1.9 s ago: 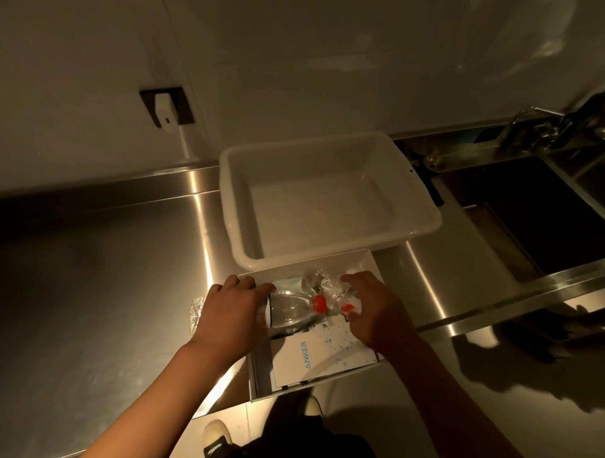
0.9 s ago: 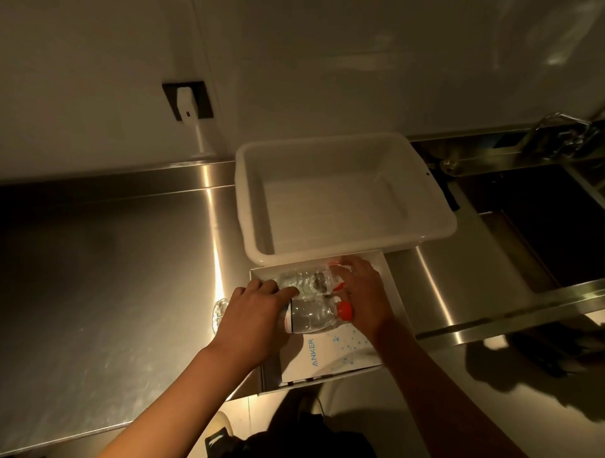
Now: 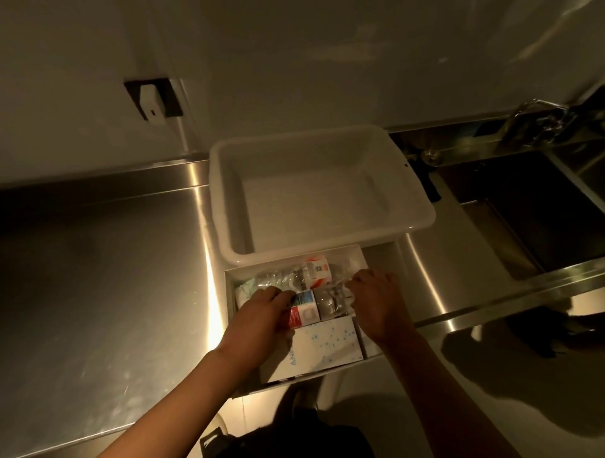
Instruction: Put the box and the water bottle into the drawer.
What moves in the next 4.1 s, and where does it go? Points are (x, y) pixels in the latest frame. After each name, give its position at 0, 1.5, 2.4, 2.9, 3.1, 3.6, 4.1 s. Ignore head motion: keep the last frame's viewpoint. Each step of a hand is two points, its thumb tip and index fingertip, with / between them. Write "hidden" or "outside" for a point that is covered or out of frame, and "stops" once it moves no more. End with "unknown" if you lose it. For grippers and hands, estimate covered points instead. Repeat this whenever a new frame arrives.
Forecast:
clear water bottle with red cap and red label: (298, 309) (307, 310) (307, 310) (307, 310) (307, 310) (310, 321) (314, 329)
clear bottle with white and orange label: (304, 275) (304, 275) (304, 275) (304, 275) (304, 275) (307, 286) (309, 292)
small white drawer tray: (302, 316) (302, 316) (305, 312) (306, 311) (306, 312) (308, 324) (312, 332)
left hand: (293, 330)/(297, 293) (279, 389)/(275, 349) (283, 392)/(279, 382) (283, 398)/(284, 383) (283, 398)/(284, 386) (286, 417)/(287, 402) (293, 431)/(290, 418)
right hand: (351, 300)/(344, 285) (325, 381)/(327, 344) (347, 373)/(342, 358) (348, 374)/(345, 365) (350, 375)/(345, 364) (351, 388)/(349, 382) (361, 397)/(361, 393)

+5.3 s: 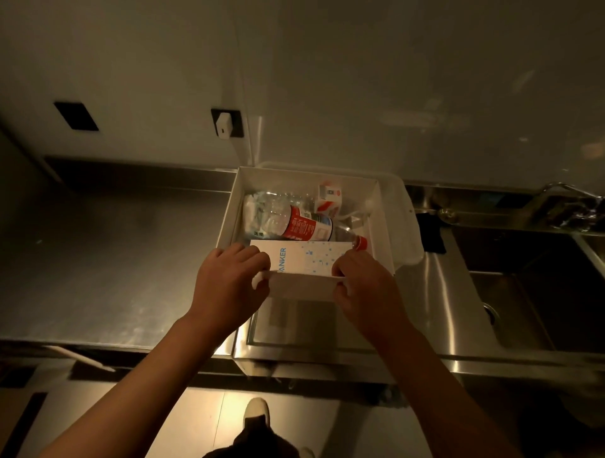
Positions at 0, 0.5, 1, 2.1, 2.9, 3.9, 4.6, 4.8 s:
clear water bottle with red cap and red label: (307, 226) (311, 190) (310, 179) (309, 195) (322, 198) (312, 194) stops
clear bottle with white and orange label: (316, 201) (319, 170) (320, 162) (315, 180) (326, 182) (317, 179) stops
small white drawer tray: (306, 229) (309, 191) (306, 179) (308, 195) (321, 197) (309, 195) stops
left hand: (267, 282)/(262, 272) (272, 234)/(269, 224) (277, 216)/(272, 204) (280, 225)/(281, 218) (290, 231)/(296, 222) (286, 226)/(284, 217) stops
right hand: (340, 283)/(338, 278) (337, 237)/(334, 229) (328, 215)/(325, 210) (332, 226)/(326, 221) (341, 230)/(339, 224) (329, 219)/(324, 219) (328, 223)/(323, 220) (328, 225)/(323, 221)

